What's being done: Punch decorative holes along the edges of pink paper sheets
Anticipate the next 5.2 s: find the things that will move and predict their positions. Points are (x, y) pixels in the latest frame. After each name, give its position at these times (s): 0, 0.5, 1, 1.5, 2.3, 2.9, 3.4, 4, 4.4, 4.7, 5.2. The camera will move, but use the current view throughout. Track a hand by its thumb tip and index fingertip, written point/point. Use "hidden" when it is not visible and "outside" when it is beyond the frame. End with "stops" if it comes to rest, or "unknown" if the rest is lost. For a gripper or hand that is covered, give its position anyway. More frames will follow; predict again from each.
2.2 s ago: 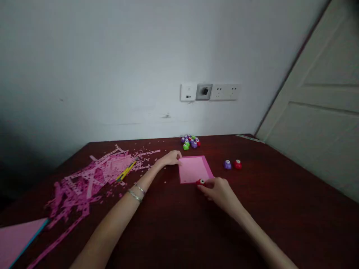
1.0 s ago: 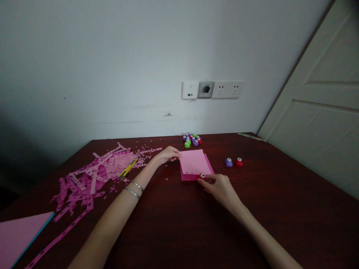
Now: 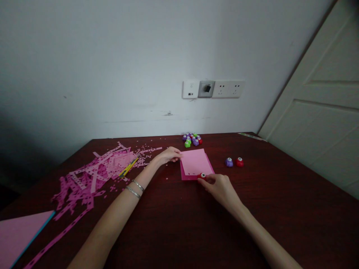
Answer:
left hand: (184, 157)/(182, 158) (184, 156)/(182, 157) (184, 157)/(181, 158) (185, 158)/(182, 159) (183, 159)/(182, 157) (192, 177)/(190, 162) (191, 176)/(191, 163) (191, 176)/(192, 164) (191, 164)/(194, 162) (189, 162)/(192, 164) (192, 161)/(189, 167)
right hand: (200, 178)/(204, 184) (201, 178)/(202, 183) (200, 178)/(204, 185) (200, 179)/(204, 185) (198, 178)/(202, 181) (201, 181)/(201, 181) (200, 180)/(201, 181) (200, 181)/(202, 182) (203, 177)/(203, 178) (203, 171)/(204, 172) (199, 168)/(209, 176)

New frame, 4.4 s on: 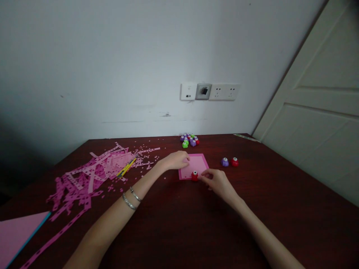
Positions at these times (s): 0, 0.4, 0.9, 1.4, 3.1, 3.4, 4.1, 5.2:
left hand: (188, 164)/(191, 162) (186, 162)/(189, 164) (189, 161)/(187, 167) (198, 173)/(191, 177) (194, 178)/(191, 179) unknown
right hand: (199, 176)/(200, 178) (200, 171)/(201, 172) (196, 168)/(206, 175) (194, 173)/(201, 179) (197, 179)/(201, 181) (200, 177)/(201, 181) (198, 174)/(202, 179) (192, 179)/(200, 181)

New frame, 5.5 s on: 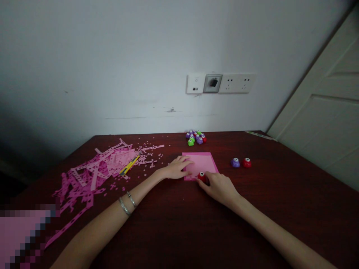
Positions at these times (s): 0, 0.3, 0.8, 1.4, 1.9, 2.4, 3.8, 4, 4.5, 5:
light pink paper sheet: (199, 165) (199, 165) (199, 165) (199, 165) (199, 165) (199, 165) (201, 158) stops
left hand: (192, 174)/(195, 164) (192, 174)/(195, 165) (192, 174)/(195, 164) (192, 174)/(195, 164) (191, 174)/(195, 165) (192, 174)/(195, 164) (190, 164)/(188, 166) stops

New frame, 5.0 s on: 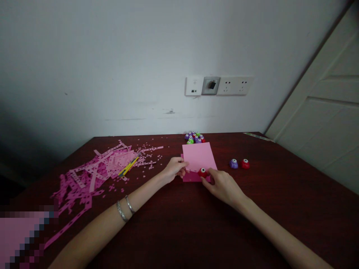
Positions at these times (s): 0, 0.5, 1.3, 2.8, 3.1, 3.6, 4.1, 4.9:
light pink paper sheet: (199, 157) (197, 156) (199, 156) (195, 159) (195, 160) (196, 157) (196, 158) (196, 164)

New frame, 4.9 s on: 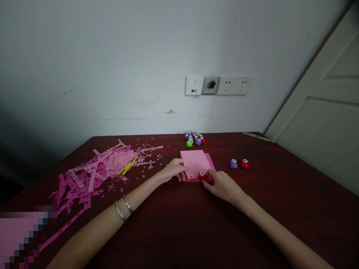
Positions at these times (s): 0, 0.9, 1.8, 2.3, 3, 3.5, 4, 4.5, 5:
left hand: (190, 169)/(190, 169) (189, 167)/(187, 166) (188, 166)/(186, 165) (189, 168)/(187, 167) (192, 172)/(188, 162) (192, 176)/(190, 162) (191, 173)/(189, 157) (191, 175)/(189, 161) (190, 179)/(190, 166)
right hand: (204, 181)/(207, 182) (205, 175)/(208, 177) (208, 175)/(205, 172) (204, 175)/(207, 178) (204, 179)/(208, 181) (203, 179)/(207, 181) (203, 180)/(208, 182) (207, 180)/(202, 169) (205, 182)/(204, 178)

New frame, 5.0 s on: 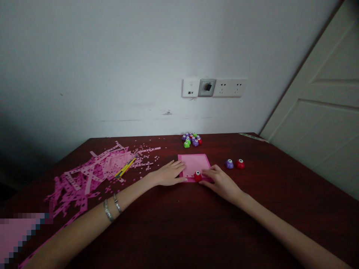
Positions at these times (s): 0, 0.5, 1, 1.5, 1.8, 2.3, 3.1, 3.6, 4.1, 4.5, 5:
left hand: (187, 180)/(188, 166) (187, 185)/(187, 168) (186, 182)/(187, 168) (189, 167)/(187, 173) (189, 172)/(188, 178) (189, 172)/(189, 178) (203, 174)/(192, 179) (204, 177)/(193, 179) unknown
right hand: (201, 182)/(201, 178) (198, 183)/(197, 174) (198, 184)/(199, 174) (203, 182)/(205, 177) (201, 183)/(204, 178) (201, 181)/(204, 179) (198, 174)/(206, 179) (199, 175)/(202, 179) (199, 176)/(201, 180) (199, 176)/(204, 180) (194, 177)/(203, 182)

